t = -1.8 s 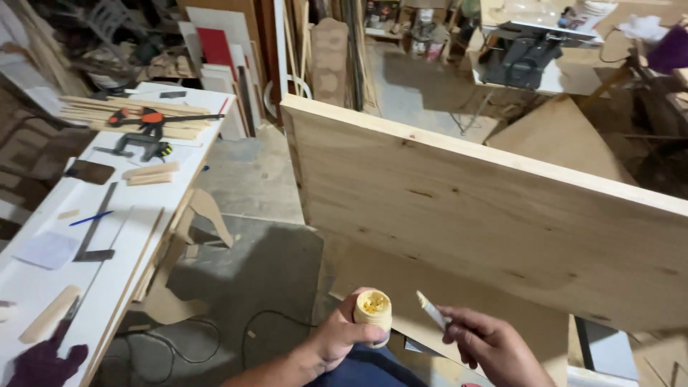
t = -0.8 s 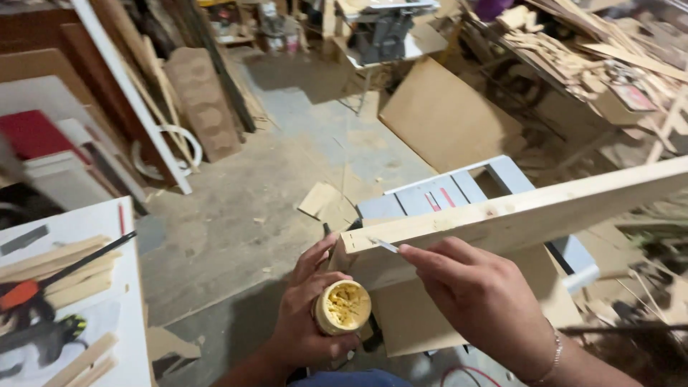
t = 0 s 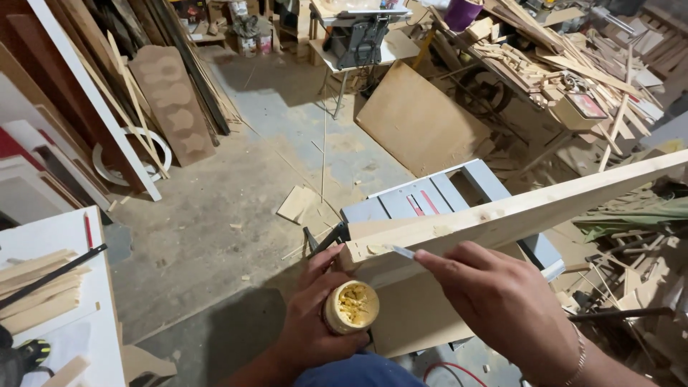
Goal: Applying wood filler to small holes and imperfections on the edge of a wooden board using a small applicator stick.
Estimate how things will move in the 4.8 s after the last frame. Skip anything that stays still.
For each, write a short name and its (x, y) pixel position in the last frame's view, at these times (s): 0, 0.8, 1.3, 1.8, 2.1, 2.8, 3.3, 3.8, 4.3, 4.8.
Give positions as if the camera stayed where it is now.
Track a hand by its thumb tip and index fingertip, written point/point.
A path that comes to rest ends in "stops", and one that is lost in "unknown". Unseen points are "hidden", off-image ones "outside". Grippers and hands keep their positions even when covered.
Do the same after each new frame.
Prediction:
small applicator knife with dark blue handle: (406, 253) (392, 252) (395, 256) (399, 256) (397, 268) (389, 259) (387, 260) (398, 263) stops
right hand: (440, 277)/(415, 254) (427, 267)/(402, 254) (431, 277)/(406, 259) (436, 284)/(409, 260) (439, 294)/(408, 272) (426, 291)/(397, 262) (428, 295)/(396, 266) (433, 292)/(406, 268) (441, 287)/(411, 266) (435, 287)/(406, 267)

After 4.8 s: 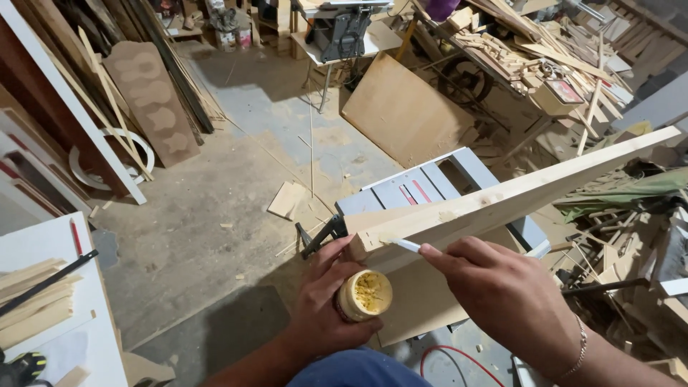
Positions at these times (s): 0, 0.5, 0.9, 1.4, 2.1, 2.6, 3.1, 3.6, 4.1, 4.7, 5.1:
small jar of yellow wood filler: (365, 295) (363, 294) (358, 297) (346, 304) (337, 302) (323, 285) (318, 283) (315, 281) (310, 277) stops
small applicator knife with dark blue handle: (411, 246) (402, 248) (401, 293) (380, 318) (407, 267) (381, 254) (367, 261) (361, 256) (363, 267) (367, 263) (363, 268)
left hand: (378, 318)/(366, 275) (373, 318)/(366, 274) (370, 323)/(359, 277) (357, 334)/(352, 276) (345, 341)/(348, 290) (317, 311)/(342, 266) (315, 301)/(336, 262) (311, 300)/(334, 260) (306, 297)/(331, 257) stops
right hand: (449, 268)/(421, 251) (433, 271)/(411, 250) (443, 300)/(411, 292) (413, 319)/(389, 315) (437, 295)/(412, 264) (398, 302)/(391, 260) (384, 314)/(370, 267) (374, 311)/(365, 264) (376, 321)/(364, 274) stops

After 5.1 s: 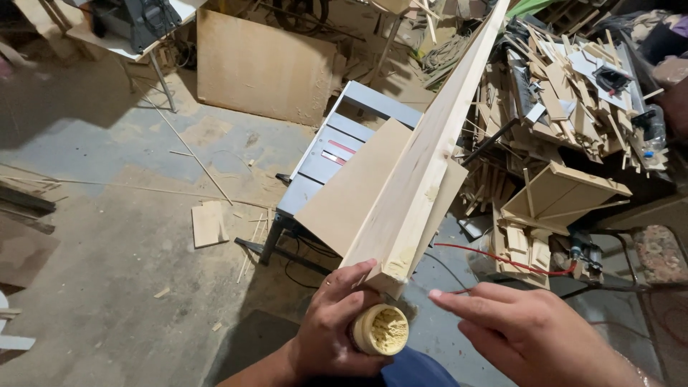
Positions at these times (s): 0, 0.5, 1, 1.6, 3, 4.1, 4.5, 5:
small applicator knife with dark blue handle: (419, 289) (413, 285) (406, 284) (411, 291) (414, 271) (429, 287) (417, 288) (417, 284)
right hand: (463, 324)/(430, 292) (457, 318)/(424, 293) (451, 317)/(416, 292) (454, 324)/(421, 295) (459, 303)/(425, 279) (473, 321)/(441, 294) (462, 322)/(428, 297) (463, 316)/(430, 294)

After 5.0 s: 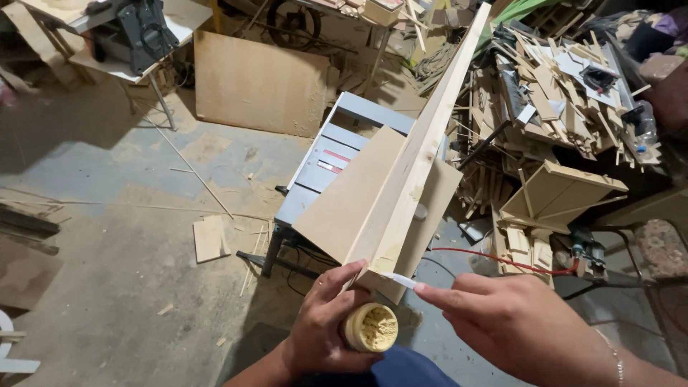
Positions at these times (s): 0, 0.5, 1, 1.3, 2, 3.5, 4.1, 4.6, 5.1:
small jar of yellow wood filler: (372, 328) (371, 326) (367, 327) (359, 332) (397, 316) (463, 335) (454, 337) (431, 341) (414, 348)
small applicator knife with dark blue handle: (405, 282) (394, 267) (453, 267) (445, 260) (447, 261) (470, 314) (461, 307) (455, 317) (433, 319)
left hand: (382, 353)/(371, 299) (384, 349)/(373, 297) (381, 354)/(371, 300) (376, 357)/(358, 307) (417, 323)/(385, 297) (484, 335)/(442, 320) (469, 339)/(438, 327) (442, 347)/(418, 327) (436, 359)/(399, 329)
right hand: (450, 310)/(417, 291) (436, 297)/(401, 274) (490, 303)/(463, 266) (455, 293)/(446, 265) (466, 284)/(449, 264) (492, 297)/(477, 306) (477, 298)/(458, 306) (474, 294)/(465, 308) (451, 304)/(431, 314)

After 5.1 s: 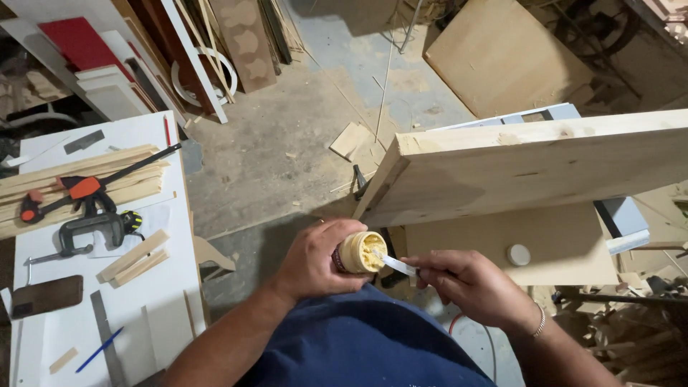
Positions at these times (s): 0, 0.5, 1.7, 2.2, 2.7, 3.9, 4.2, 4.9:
small jar of yellow wood filler: (361, 253) (361, 256) (372, 254) (371, 253) (375, 256) (368, 198) (370, 197) (374, 201)
small applicator knife with dark blue handle: (400, 266) (393, 258) (424, 251) (418, 252) (415, 269) (415, 168) (412, 163) (422, 172)
left hand: (368, 280)/(366, 230) (371, 283)/(363, 236) (387, 278)/(375, 233) (385, 279)/(371, 230) (377, 278)/(377, 230) (372, 231)/(381, 182) (375, 232)/(382, 184) (377, 233)/(381, 188)
right hand: (426, 273)/(404, 262) (427, 272)/(407, 256) (453, 273)/(436, 251) (449, 267)/(432, 252) (458, 276)/(430, 268) (434, 184)/(421, 175) (431, 180)/(416, 170) (439, 191)/(428, 181)

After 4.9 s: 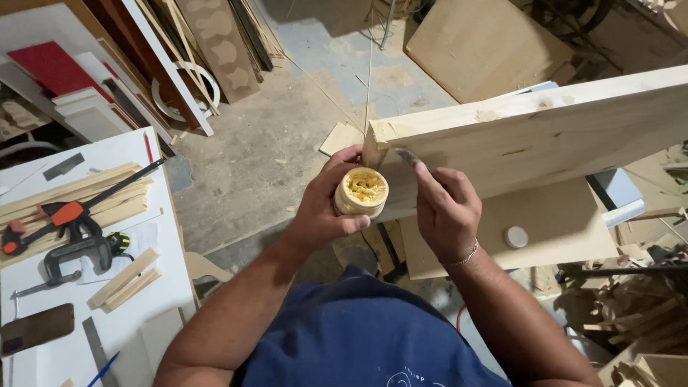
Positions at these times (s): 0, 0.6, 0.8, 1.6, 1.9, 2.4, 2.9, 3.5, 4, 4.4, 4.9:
small jar of yellow wood filler: (361, 193) (360, 194) (360, 195) (362, 195) (360, 196) (360, 193) (362, 195) (365, 201) (357, 226) (429, 233) (590, 234)
small applicator knife with dark blue handle: (407, 158) (395, 153) (399, 153) (389, 162) (392, 153) (402, 155) (393, 153) (454, 210) (514, 252) (530, 255) (641, 255)
left hand: (368, 227)/(368, 180) (371, 227)/(367, 178) (369, 228)/(367, 179) (372, 228)/(368, 178) (371, 227)/(366, 178) (370, 225)/(367, 176) (371, 227)/(366, 178) (384, 232)/(367, 181) (374, 243)/(351, 202) (433, 247)/(432, 225) (592, 253)/(596, 212)
right hand: (427, 177)/(415, 167) (415, 170)/(399, 162) (419, 170)/(405, 162) (418, 182)/(398, 173) (416, 173)/(398, 161) (423, 173)/(409, 166) (421, 169)/(402, 162) (467, 235)/(463, 218) (515, 277)/(518, 255) (537, 281)/(533, 256) (664, 275)/(659, 255)

